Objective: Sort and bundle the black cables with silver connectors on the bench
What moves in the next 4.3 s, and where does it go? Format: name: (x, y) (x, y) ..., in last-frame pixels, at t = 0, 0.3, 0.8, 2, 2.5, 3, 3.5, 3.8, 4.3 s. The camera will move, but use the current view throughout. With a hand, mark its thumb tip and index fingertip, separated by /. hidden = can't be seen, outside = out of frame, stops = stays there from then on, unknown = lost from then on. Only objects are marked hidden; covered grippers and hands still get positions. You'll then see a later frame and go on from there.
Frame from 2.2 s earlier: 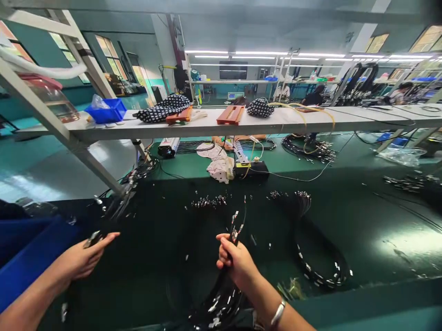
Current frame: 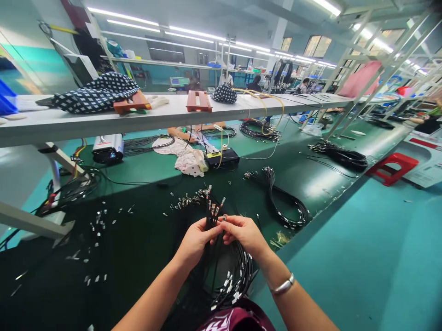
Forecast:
bundle of black cables with silver connectors: (213, 256) (211, 257) (213, 252) (222, 256) (221, 254) (220, 254) (226, 254) stops
right hand: (222, 224)/(218, 221) (224, 221)/(221, 221) (230, 211)/(227, 205) (231, 217)/(228, 213) (232, 215)/(230, 216) (231, 212)/(228, 208) (232, 213)/(228, 211) (234, 214)/(232, 214) (234, 215)/(232, 210)

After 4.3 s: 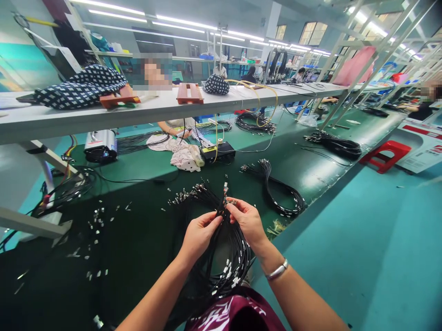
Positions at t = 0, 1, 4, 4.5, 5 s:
bundle of black cables with silver connectors: (222, 244) (226, 234) (244, 274) (224, 298) (229, 286)
left hand: (224, 219)/(226, 213) (225, 212)/(225, 205) (99, 326)/(100, 322) (94, 301)/(95, 297) outside
right hand: (228, 205)/(226, 200) (234, 195)/(230, 193) unknown

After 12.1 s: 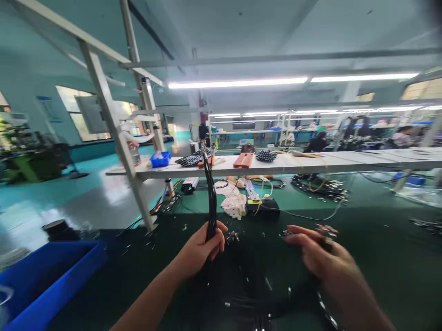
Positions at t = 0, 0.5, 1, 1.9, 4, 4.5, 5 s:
bundle of black cables with silver connectors: (231, 290) (268, 264) (263, 291) (259, 299) hidden (245, 233) (230, 260)
left hand: (223, 233)/(226, 233) (269, 287)/(268, 259) (250, 230)/(252, 222) (244, 222)/(244, 225) unknown
right hand: (302, 235)/(294, 231) (264, 236)/(255, 230) (258, 268)/(249, 266) (250, 273)/(241, 273) unknown

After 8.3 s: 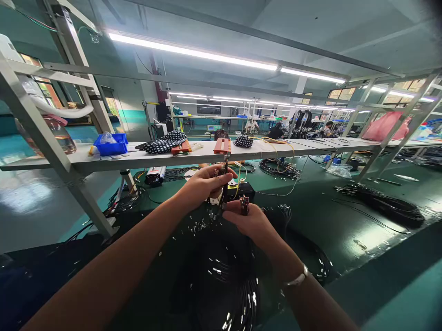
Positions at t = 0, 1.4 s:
left hand: (235, 176)/(236, 177) (242, 159)/(237, 168)
right hand: (225, 214)/(223, 209) (222, 206)/(225, 197)

